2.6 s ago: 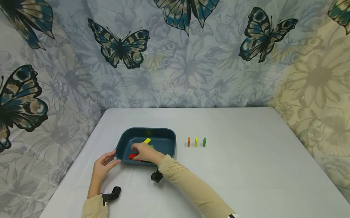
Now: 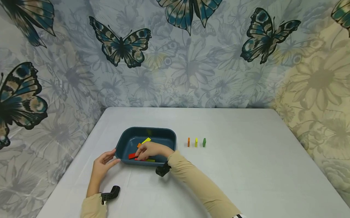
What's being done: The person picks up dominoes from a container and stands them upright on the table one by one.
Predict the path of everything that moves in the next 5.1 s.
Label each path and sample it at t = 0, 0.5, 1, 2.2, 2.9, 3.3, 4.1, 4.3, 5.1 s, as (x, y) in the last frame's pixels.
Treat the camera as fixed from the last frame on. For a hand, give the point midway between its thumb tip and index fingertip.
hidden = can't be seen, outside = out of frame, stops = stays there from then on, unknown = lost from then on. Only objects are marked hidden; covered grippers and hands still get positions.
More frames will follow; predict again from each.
red domino: (140, 160) (147, 161) (155, 156) (203, 132) (212, 141) stops
right hand: (141, 159) (147, 160) (156, 154) (209, 130) (218, 140) (217, 141) (216, 142) (218, 136) (196, 119)

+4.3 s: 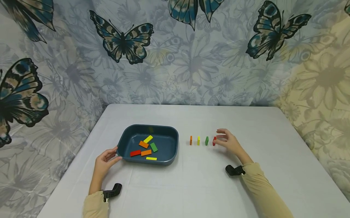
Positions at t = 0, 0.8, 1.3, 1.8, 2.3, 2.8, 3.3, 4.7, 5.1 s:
yellow domino: (151, 159) (151, 159) (151, 159) (151, 159) (151, 159) (151, 158) (151, 158) (158, 144) (165, 137)
right hand: (221, 135) (200, 118) (165, 131) (150, 146) (151, 158) (154, 159) (155, 159) (162, 143) (169, 137)

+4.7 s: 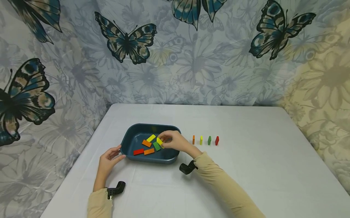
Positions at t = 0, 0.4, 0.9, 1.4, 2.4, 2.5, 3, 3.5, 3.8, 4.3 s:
yellow domino: (160, 143) (167, 136) (184, 131) (206, 129) (225, 138) stops
right hand: (164, 142) (172, 136) (189, 130) (212, 128) (231, 138) (230, 139) stops

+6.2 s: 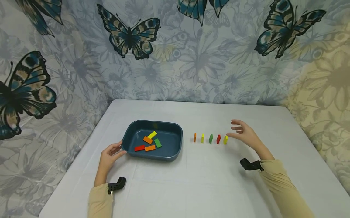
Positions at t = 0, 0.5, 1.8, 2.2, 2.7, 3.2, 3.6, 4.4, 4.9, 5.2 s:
orange domino: (150, 148) (150, 148) (150, 148) (150, 148) (150, 150) (151, 151) (151, 151) (155, 141) (168, 136) (175, 139)
right hand: (234, 127) (221, 121) (167, 131) (155, 139) (153, 153) (154, 152) (155, 152) (160, 143) (171, 138) (178, 140)

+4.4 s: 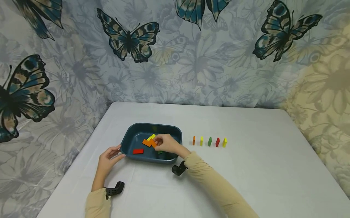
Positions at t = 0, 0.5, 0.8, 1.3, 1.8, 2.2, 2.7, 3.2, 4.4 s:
orange domino: (154, 144) (166, 139) (174, 142) (186, 143) (190, 149) (193, 151) stops
right hand: (159, 146) (170, 141) (177, 143) (189, 145) (195, 151) (198, 152) (197, 152) (198, 152) (195, 147)

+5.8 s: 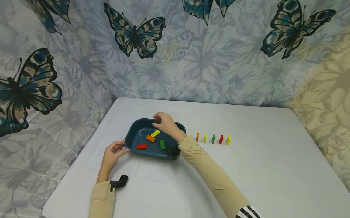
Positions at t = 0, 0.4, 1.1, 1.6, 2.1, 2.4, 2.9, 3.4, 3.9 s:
orange domino: (151, 139) (151, 139) (151, 137) (151, 134) (151, 130) (153, 126) (164, 125) (185, 127) (205, 140)
right hand: (157, 122) (153, 127) (153, 139) (156, 136) (155, 132) (156, 130) (166, 129) (187, 131) (207, 142)

